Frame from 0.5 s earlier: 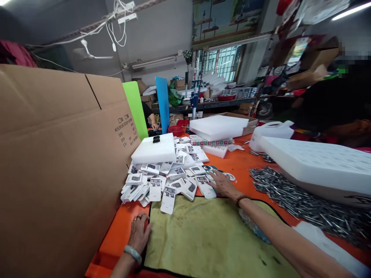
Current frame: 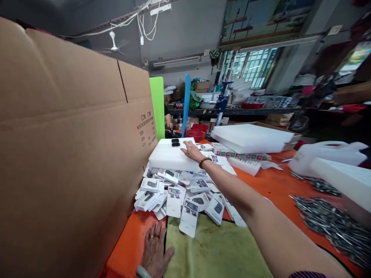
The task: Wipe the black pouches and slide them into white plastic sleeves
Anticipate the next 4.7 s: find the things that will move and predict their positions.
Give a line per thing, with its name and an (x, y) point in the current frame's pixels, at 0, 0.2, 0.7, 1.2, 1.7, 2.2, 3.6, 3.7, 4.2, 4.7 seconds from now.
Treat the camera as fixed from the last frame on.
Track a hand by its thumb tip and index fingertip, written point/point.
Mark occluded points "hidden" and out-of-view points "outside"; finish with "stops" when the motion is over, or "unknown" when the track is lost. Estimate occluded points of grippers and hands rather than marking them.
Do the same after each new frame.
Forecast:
black folding pouch: (176, 142) (176, 142) (174, 140) (184, 156) (212, 277) outside outside outside outside (195, 277)
right hand: (182, 149)/(184, 143) (173, 146)/(176, 142) (175, 146)/(174, 146) (192, 162)/(189, 161) outside (295, 268)/(288, 263) outside outside outside outside

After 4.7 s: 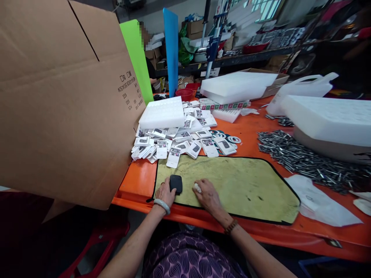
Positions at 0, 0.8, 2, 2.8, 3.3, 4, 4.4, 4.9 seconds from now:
black folding pouch: (176, 184) (177, 184) (176, 184) (176, 184) (176, 184) (178, 183) (184, 185) (195, 182)
blue and white rag: (198, 188) (237, 191) stops
white plastic sleeve: hidden hidden (242, 179) (191, 213) (181, 220) (173, 201) (184, 206) (194, 210)
left hand: (177, 189)/(172, 179) (178, 191)/(177, 180) (215, 201)/(217, 200) (190, 195)/(189, 198) (177, 207)/(172, 211) (170, 200)/(170, 203) (181, 202)/(179, 205) (191, 208)/(189, 209)
right hand: (197, 187)/(195, 184) (261, 184)/(261, 175) (261, 197)/(262, 198) (195, 194)/(198, 204) (182, 196)/(186, 204) (180, 181)/(180, 175) (187, 184)/(190, 175) (198, 183)/(202, 176)

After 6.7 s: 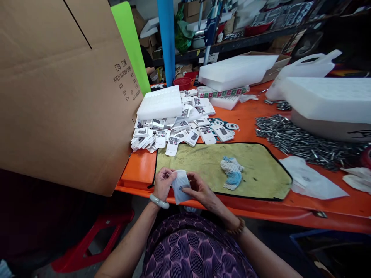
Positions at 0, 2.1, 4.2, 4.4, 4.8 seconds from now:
white plastic sleeve: (181, 187) (170, 169) stops

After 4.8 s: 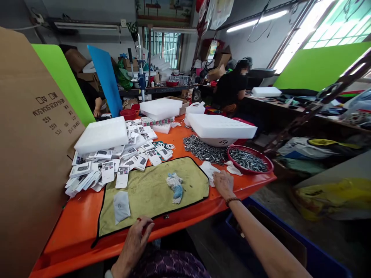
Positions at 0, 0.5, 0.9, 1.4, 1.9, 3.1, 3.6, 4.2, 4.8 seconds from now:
white plastic sleeve: (211, 173) (214, 174) (168, 201) (152, 228) (146, 235) (149, 237) (132, 239) (104, 230) (104, 231)
left hand: (152, 223)/(154, 226) (156, 223)/(157, 228) (160, 201)/(162, 198) (151, 210)/(152, 215) (146, 214)/(142, 220) (149, 226)/(144, 234) (132, 218)/(126, 227) (95, 214)/(89, 227) (95, 216)/(89, 228)
right hand: (214, 175)/(214, 177) (218, 175)/(216, 176) (173, 202)/(173, 204) (155, 206)/(156, 206) (152, 214)/(163, 222) unknown

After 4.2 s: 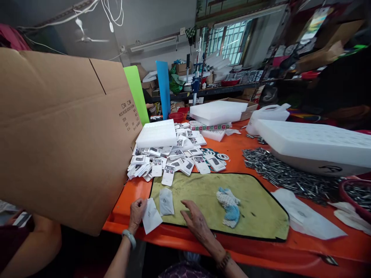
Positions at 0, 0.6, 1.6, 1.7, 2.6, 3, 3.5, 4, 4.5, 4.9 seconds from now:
blue and white rag: (229, 206) (229, 206) (225, 195) (225, 195) (225, 195) (213, 193) (214, 197) (220, 201) stops
white plastic sleeve: (151, 215) (151, 217) (201, 208) (198, 204) stops
left hand: (146, 199)/(141, 207) (146, 200)/(141, 208) (197, 193)/(196, 198) (196, 190)/(195, 194) (191, 189)/(191, 192) stops
right hand: (183, 211)/(180, 203) (163, 212)/(159, 202) (225, 199)/(219, 195) (225, 200)/(219, 195) (223, 193)/(222, 198) (213, 199)/(207, 194) (216, 196)/(213, 192) (235, 164)/(232, 162) (242, 164)/(239, 164) (254, 167)/(251, 163)

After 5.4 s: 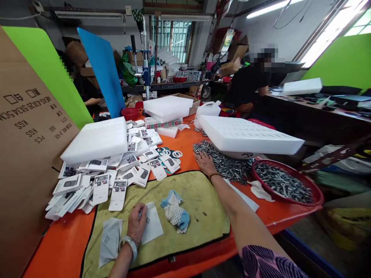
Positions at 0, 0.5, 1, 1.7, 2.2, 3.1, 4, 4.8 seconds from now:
small metal pin: hidden hidden hidden hidden hidden hidden (220, 171) (203, 185)
right hand: (197, 160)/(195, 154) (199, 153)/(197, 148) (194, 155)/(192, 152) (202, 163)/(201, 155) (205, 158)/(204, 153) (218, 202)/(213, 196) (218, 172)/(216, 173) (199, 186)/(202, 186)

